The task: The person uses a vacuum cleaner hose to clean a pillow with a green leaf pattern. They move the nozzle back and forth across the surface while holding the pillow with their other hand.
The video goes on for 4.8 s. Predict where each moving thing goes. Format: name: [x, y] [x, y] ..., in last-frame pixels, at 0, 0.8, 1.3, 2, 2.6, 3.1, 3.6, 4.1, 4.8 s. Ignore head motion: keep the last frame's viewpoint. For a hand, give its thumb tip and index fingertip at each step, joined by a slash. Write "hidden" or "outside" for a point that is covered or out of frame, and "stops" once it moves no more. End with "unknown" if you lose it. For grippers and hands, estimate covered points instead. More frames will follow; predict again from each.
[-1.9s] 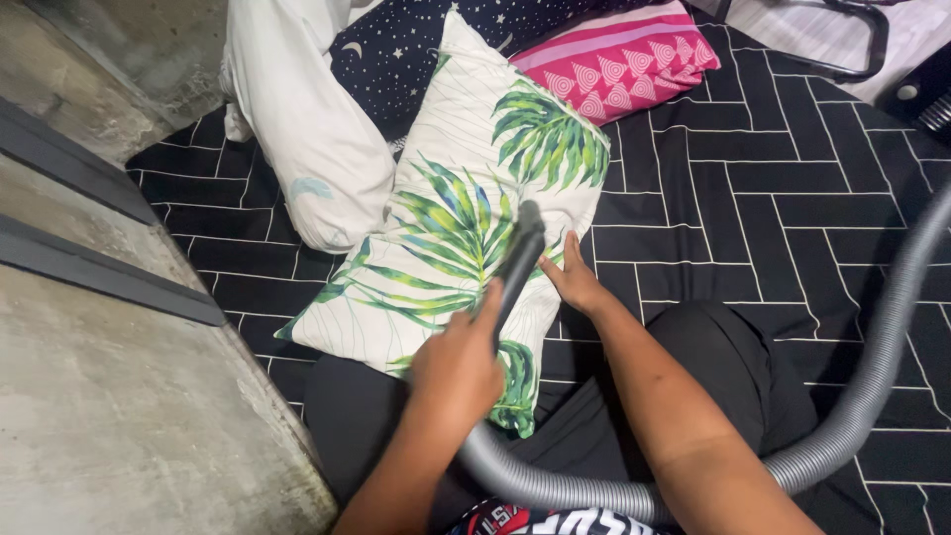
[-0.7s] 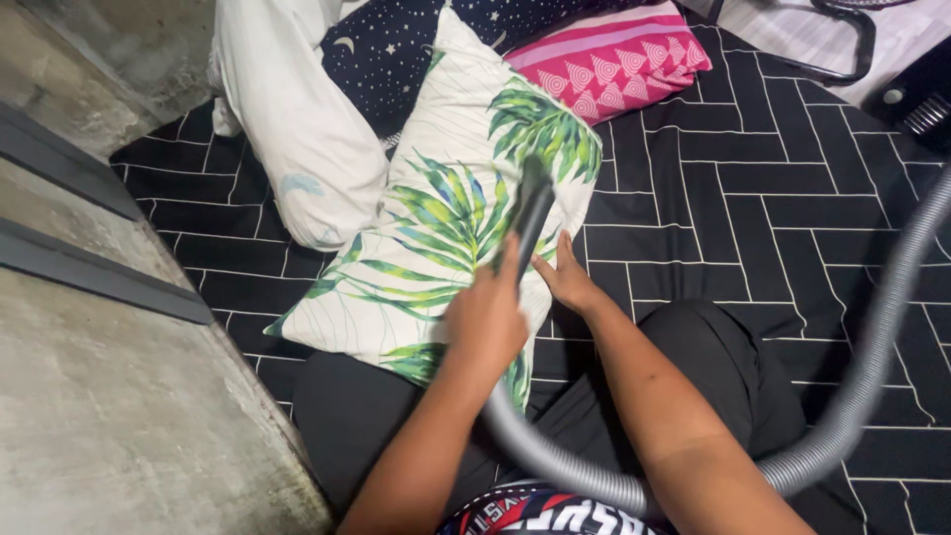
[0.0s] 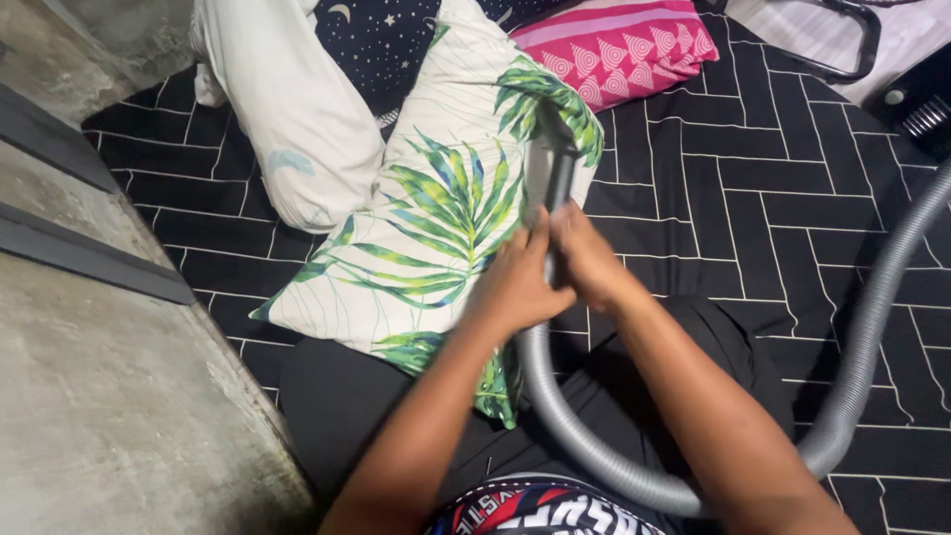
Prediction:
gray vacuum hose with black nozzle: [547, 238] [566, 287] [584, 342] [563, 328] [550, 312] [488, 216] [500, 275] [555, 348] [571, 358]
left hand: [563, 293]/[536, 205] [454, 267]/[455, 268] [467, 278]/[471, 275] [473, 284]/[472, 283] [469, 280]/[465, 281] [466, 287]/[464, 272] [410, 273]/[414, 272] stops
right hand: [553, 216]/[543, 210] [553, 304]/[554, 237] [574, 364]/[585, 284] [560, 355]/[561, 270] [548, 336]/[540, 252] [485, 239]/[476, 159] [495, 297]/[479, 209] [555, 379]/[539, 287] [567, 388]/[553, 295]

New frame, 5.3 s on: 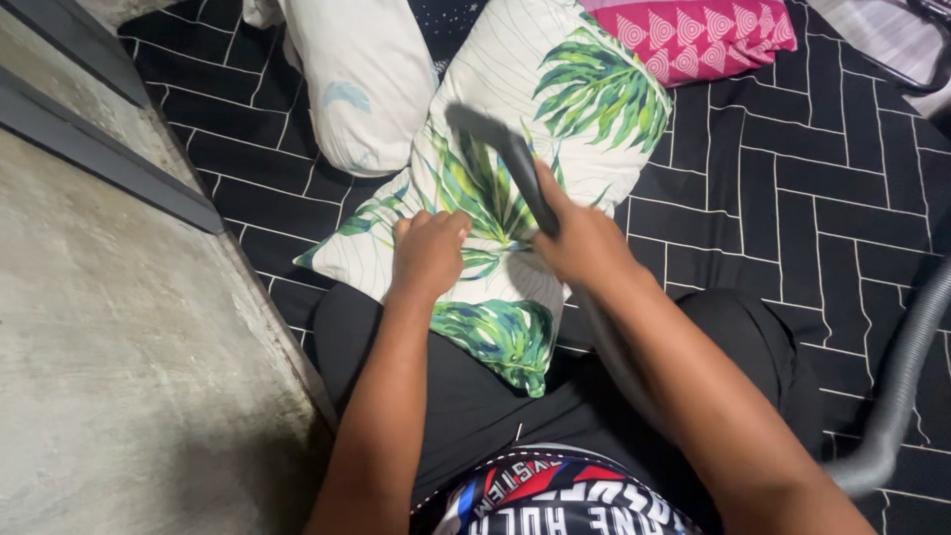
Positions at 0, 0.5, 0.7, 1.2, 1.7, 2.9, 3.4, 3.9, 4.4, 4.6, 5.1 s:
gray vacuum hose with black nozzle: [547, 220] [590, 267] [545, 209] [602, 301] [617, 307] [614, 231] [647, 329] [628, 357] [633, 240] [621, 347] [629, 229]
left hand: [462, 234]/[464, 230] [500, 234]/[494, 217] [498, 238]/[503, 215] [506, 254]/[511, 243] [499, 256]/[516, 241] [510, 268]/[534, 263] [537, 261]/[542, 250] stops
right hand: [542, 241]/[545, 157] [585, 289]/[589, 207] [539, 228]/[543, 143] [597, 320]/[602, 239] [607, 324]/[614, 242] [601, 247]/[621, 170] [645, 357]/[659, 276] [621, 378]/[634, 288] [625, 260]/[651, 182] [618, 365]/[627, 273] [613, 242]/[643, 163]

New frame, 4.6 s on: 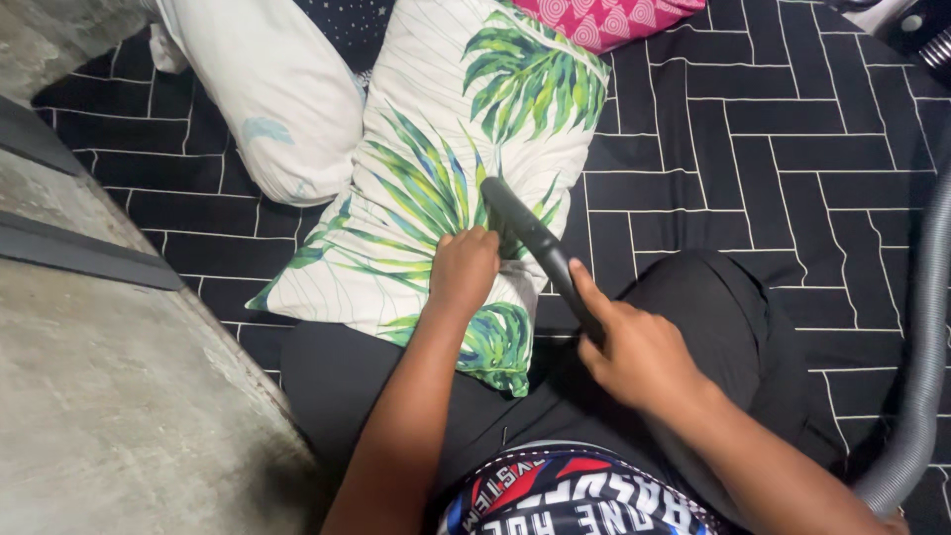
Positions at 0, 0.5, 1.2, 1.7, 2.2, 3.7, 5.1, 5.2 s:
gray vacuum hose with black nozzle: [587, 320] [574, 200] [587, 189] [592, 251] [608, 308] [617, 268] [625, 244] [621, 212]
left hand: [491, 250]/[492, 249] [493, 252]/[497, 244] [496, 261]/[514, 231] [504, 264]/[511, 242] [509, 253]/[513, 217] [513, 265]/[522, 231] stops
right hand: [588, 338]/[578, 245] [562, 216]/[573, 131] [579, 210]/[596, 123] [586, 265]/[604, 186] [595, 322]/[623, 238] [599, 268]/[637, 204] [607, 246]/[627, 181] [605, 211]/[621, 157]

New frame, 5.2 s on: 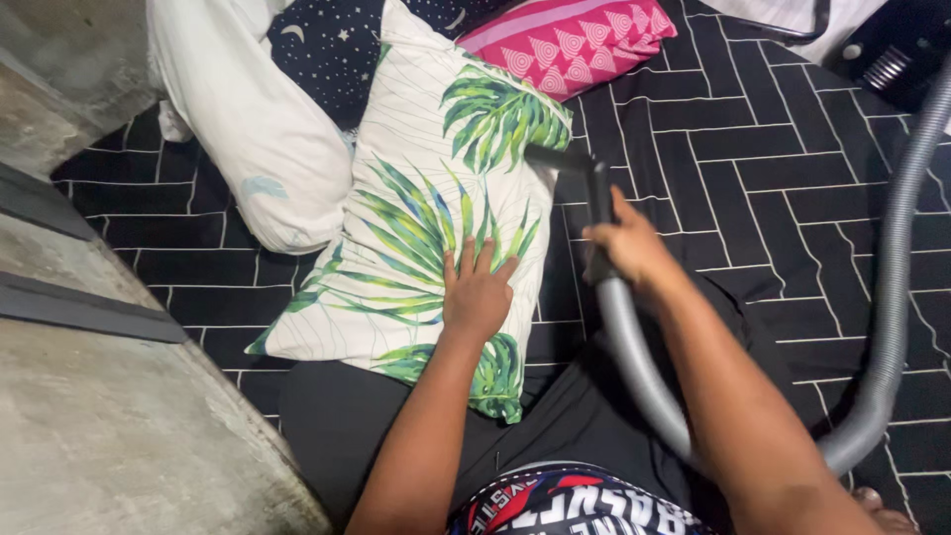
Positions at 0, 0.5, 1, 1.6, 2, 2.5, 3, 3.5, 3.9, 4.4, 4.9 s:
gray vacuum hose with black nozzle: [603, 235] [611, 298] [588, 265] [593, 236] [577, 251] [567, 307] [552, 283] [538, 202] [542, 273] [565, 311] [478, 240]
left hand: [509, 289]/[514, 258] [506, 289]/[513, 263] [507, 291]/[516, 265] [508, 292]/[517, 267] [509, 296]/[517, 270] [509, 296]/[512, 277] [512, 293]/[517, 271] [511, 296]/[519, 270] [516, 294]/[520, 273] [482, 277]/[491, 254] [439, 280]/[441, 266]
right hand: [588, 235]/[600, 184] [597, 313]/[617, 243] [580, 281]/[603, 218] [586, 251]/[611, 190] [567, 263]/[587, 196] [560, 327]/[575, 254] [548, 297]/[553, 219] [528, 218]/[546, 144] [534, 291]/[534, 213] [563, 335]/[561, 250] [476, 257]/[464, 181]

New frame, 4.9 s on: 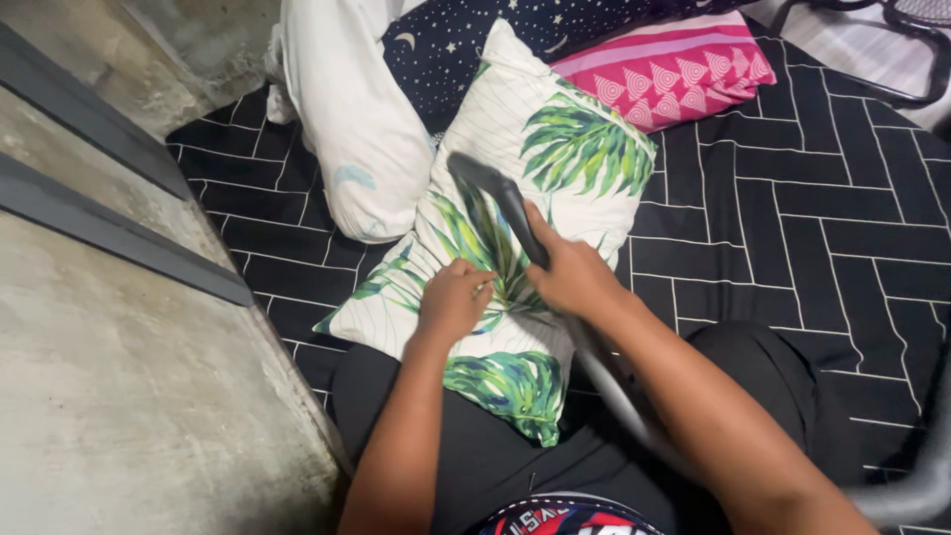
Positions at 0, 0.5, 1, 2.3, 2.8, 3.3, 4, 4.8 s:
white pillow with green leaf pattern: [505, 241] [497, 236] [493, 234] [503, 226] [511, 205] [529, 255] [517, 262] [516, 265]
gray vacuum hose with black nozzle: [536, 256] [553, 318] [590, 375] [703, 332] [731, 359] [646, 314] [647, 323] [653, 343]
left hand: [489, 288]/[493, 276] [456, 286]/[453, 282] [460, 285]/[455, 286] [493, 131]/[477, 118] [546, 255]/[524, 238] [563, 291]/[567, 259] [567, 320]/[571, 284] [570, 328]/[572, 289]
right hand: [532, 272]/[533, 197] [551, 336]/[541, 258] [584, 397]/[572, 309] [679, 351]/[725, 275] [694, 396]/[768, 283] [634, 338]/[654, 254] [635, 341]/[658, 257] [641, 364]/[657, 276]

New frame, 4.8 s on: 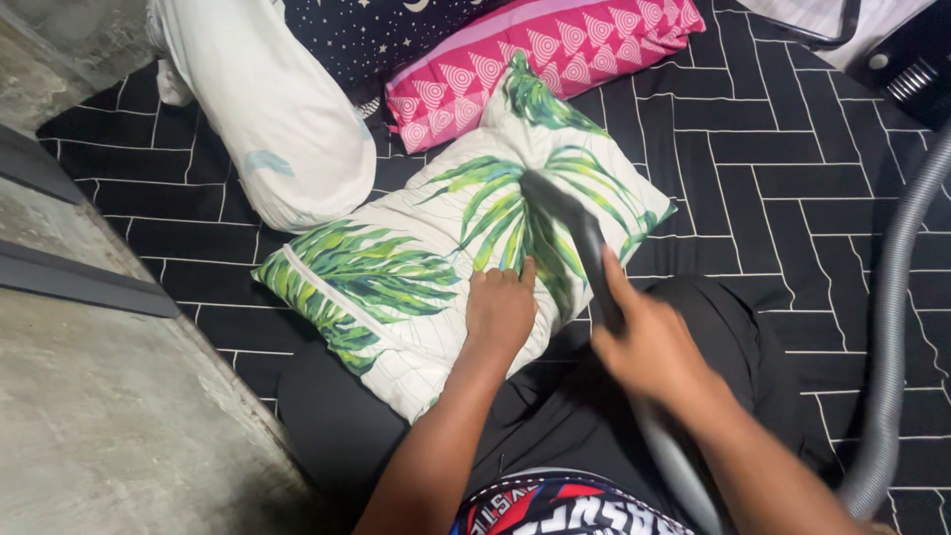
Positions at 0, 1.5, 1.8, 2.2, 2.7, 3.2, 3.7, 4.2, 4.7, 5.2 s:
gray vacuum hose with black nozzle: [611, 309] [616, 327] [539, 227] [597, 313] [530, 233] [583, 311] [581, 307] [506, 242] [561, 322] [577, 326]
left hand: [529, 300]/[528, 259] [495, 248]/[489, 213] [492, 249]/[488, 222] [489, 247]/[486, 218] [490, 246]/[484, 218] [489, 251]/[479, 227] [490, 251]/[481, 230] [480, 253]/[472, 233] [478, 257]/[470, 245] [478, 258]/[466, 239]
right hand: [601, 332]/[610, 241] [611, 365]/[619, 274] [537, 255]/[540, 172] [594, 347]/[599, 255] [526, 260]/[523, 176] [576, 338]/[575, 250] [575, 337]/[574, 246] [502, 273]/[499, 182] [549, 345]/[548, 251] [568, 360]/[563, 262]

